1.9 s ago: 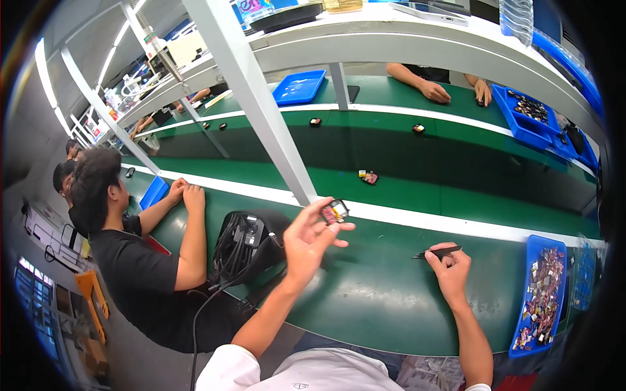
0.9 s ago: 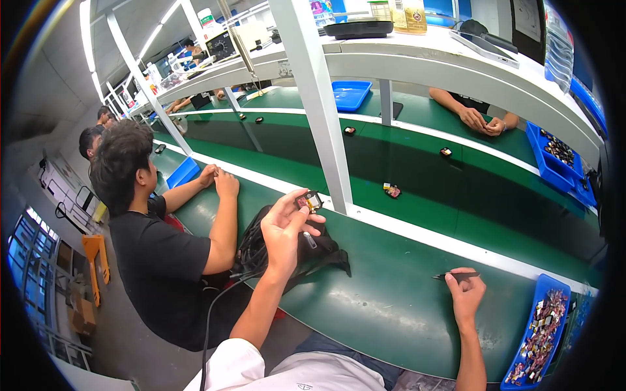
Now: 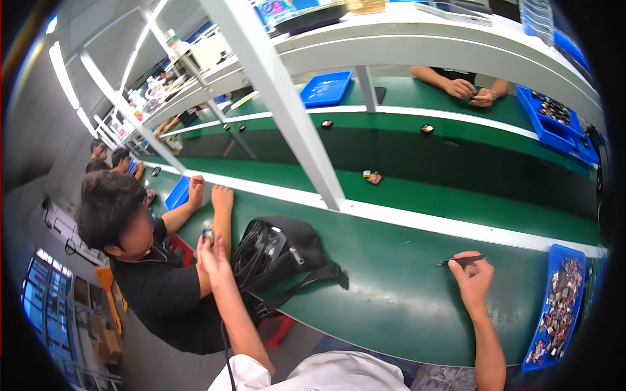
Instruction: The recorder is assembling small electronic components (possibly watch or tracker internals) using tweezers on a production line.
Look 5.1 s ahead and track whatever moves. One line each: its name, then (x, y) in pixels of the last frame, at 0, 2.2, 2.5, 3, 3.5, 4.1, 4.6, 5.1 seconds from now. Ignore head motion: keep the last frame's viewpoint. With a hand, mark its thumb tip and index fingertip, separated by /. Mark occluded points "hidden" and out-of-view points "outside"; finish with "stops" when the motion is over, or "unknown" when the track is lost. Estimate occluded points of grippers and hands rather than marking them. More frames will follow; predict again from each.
black tweezers: (461, 260) (464, 260) (464, 260) (483, 253) (486, 252) (493, 251) (504, 249) (506, 244)
left hand: (206, 235)/(202, 230) (305, 224)/(311, 214) (424, 244)/(421, 247) (461, 254)/(462, 250) (453, 257)/(455, 255) (456, 247)/(455, 249) (461, 240)/(456, 248) (461, 242)/(459, 243)
right hand: (454, 263)/(458, 260) (456, 263)/(460, 260) (456, 262)/(460, 259) (473, 255)/(478, 250) (480, 253)/(484, 249) (492, 250)/(494, 248) (498, 247)/(499, 244) (501, 240)/(502, 238)

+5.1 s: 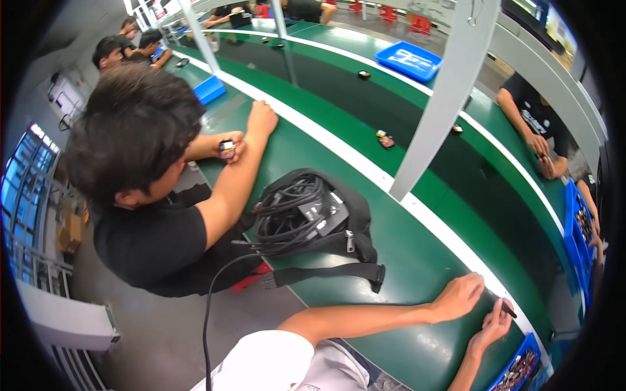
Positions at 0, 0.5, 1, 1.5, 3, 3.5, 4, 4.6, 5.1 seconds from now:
black tweezers: (503, 306) (502, 306) (499, 304) (498, 304) (493, 308) stops
left hand: (479, 287)/(477, 286) (476, 288)/(474, 288) (475, 289)/(474, 289) (475, 289)/(474, 288) (474, 297)/(475, 293) stops
right hand: (501, 300)/(502, 298) (500, 302)/(501, 299) (500, 302)/(501, 299) (498, 302)/(498, 300) (488, 305)/(493, 303) stops

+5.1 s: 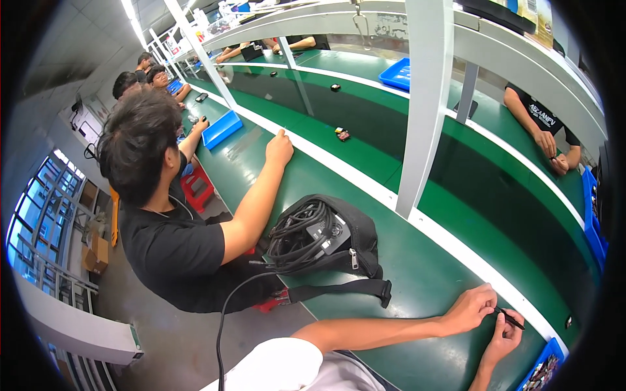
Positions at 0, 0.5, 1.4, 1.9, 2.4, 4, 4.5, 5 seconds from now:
black watch casing with circuit board: (568, 322) (568, 322) (568, 322) (568, 322) (568, 322) (496, 289) (488, 290) (488, 293)
black tweezers: (509, 318) (508, 321) (502, 308) (503, 300) hidden (516, 321) (486, 338) (480, 339)
left hand: (489, 308)/(488, 306) (489, 308)/(489, 306) (475, 281)/(476, 275) (519, 261)/(519, 260) (557, 294)/(552, 290) (476, 290)/(481, 284) (473, 296)/(479, 290) (473, 297)/(479, 294)
right hand: (504, 315)/(508, 312) (502, 319)/(507, 316) (494, 305)/(499, 304) (497, 297)/(501, 295) (512, 298)/(513, 300) (510, 315)/(514, 315) (479, 333)/(487, 329) (475, 343)/(481, 329)

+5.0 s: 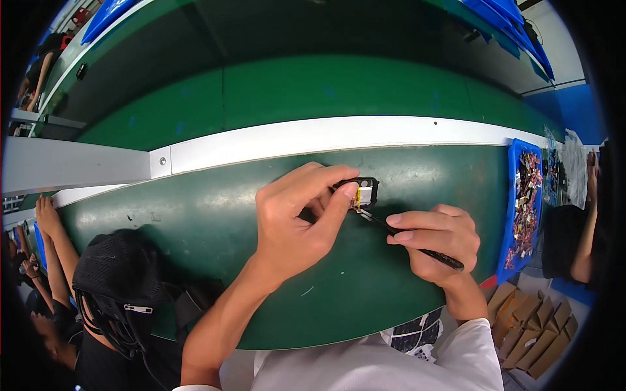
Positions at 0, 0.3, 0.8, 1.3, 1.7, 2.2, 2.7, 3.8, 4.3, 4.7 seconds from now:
black watch casing with circuit board: (359, 192) (359, 193) (364, 198) (364, 197) (361, 197) (361, 191) (369, 178) (382, 194) stops
black tweezers: (409, 239) (409, 240) (417, 224) (414, 220) (413, 219) (419, 205) (422, 199) (415, 196) stops
left hand: (344, 186)/(351, 174) (347, 189)/(351, 178) (353, 193)/(362, 180) (351, 194)/(360, 181) (348, 192)/(357, 181) (349, 189)/(353, 178) (347, 186)/(347, 156) (350, 192)/(371, 176) stops
right hand: (406, 241)/(398, 230) (407, 242)/(398, 230) (399, 221)/(406, 222) (395, 218)/(405, 216) (395, 219)/(406, 215) (404, 210)/(415, 200) (407, 202)/(416, 189) (398, 200)/(404, 190) stops

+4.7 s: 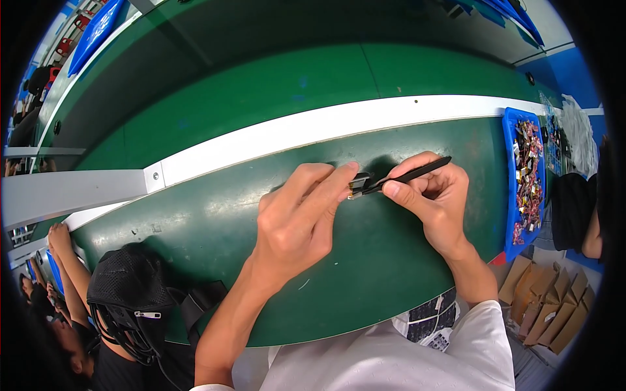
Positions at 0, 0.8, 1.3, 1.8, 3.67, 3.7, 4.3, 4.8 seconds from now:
black watch casing with circuit board: (355, 183) (345, 187) (345, 187) (346, 190) (349, 201) (349, 201) (348, 198) (349, 195)
black tweezers: (401, 179) (406, 192) (404, 199) (401, 216) (402, 233) (402, 232) (405, 230) (400, 236)
left hand: (332, 183)/(350, 166) (332, 183)/(344, 165) (333, 185)/(341, 165) (332, 186)/(343, 170) (334, 196)/(343, 182) (334, 195)/(344, 182) (333, 190)/(343, 177) (333, 189)/(342, 175)
right hand: (385, 184)/(390, 175) (386, 198)/(393, 191) (385, 200)/(392, 197) (386, 211)/(390, 215) (389, 227)/(393, 232) (391, 226)/(393, 230) stops

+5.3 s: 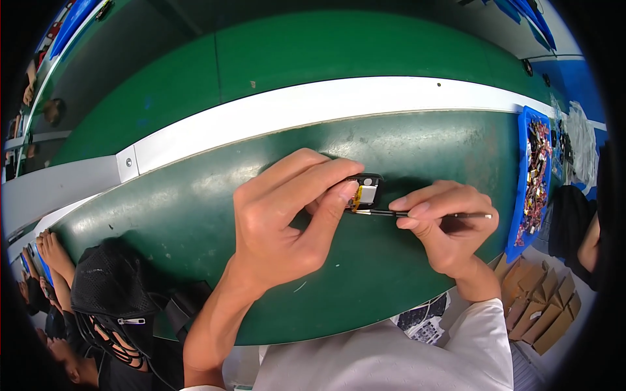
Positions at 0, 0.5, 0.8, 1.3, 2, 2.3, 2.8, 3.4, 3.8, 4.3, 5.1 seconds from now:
black watch casing with circuit board: (361, 190) (361, 184) (358, 184) (357, 183) (356, 188) (359, 189) (358, 193) (363, 211) (365, 216) stops
black tweezers: (422, 214) (419, 205) (418, 208) (417, 206) (416, 211) (419, 220) (416, 231) (396, 263) (394, 268) (397, 263) (399, 263)
left hand: (343, 181)/(355, 165) (339, 175)/(351, 161) (336, 174)/(348, 161) (334, 172)/(348, 159) (334, 176)/(348, 164) (335, 178)/(350, 166) (335, 181)/(350, 167) (341, 198)/(350, 187) (344, 202)/(351, 189) (340, 203)/(354, 191) (348, 203)/(350, 196)
right hand: (397, 218)/(408, 217) (401, 211)/(415, 200) (400, 212)/(412, 203) (398, 210)/(411, 203) (397, 211)/(408, 212) (398, 215)/(406, 221) (400, 226)/(403, 228) (398, 257)/(400, 265) (398, 263)/(399, 268) (398, 259)/(400, 263) (402, 255)/(398, 259)

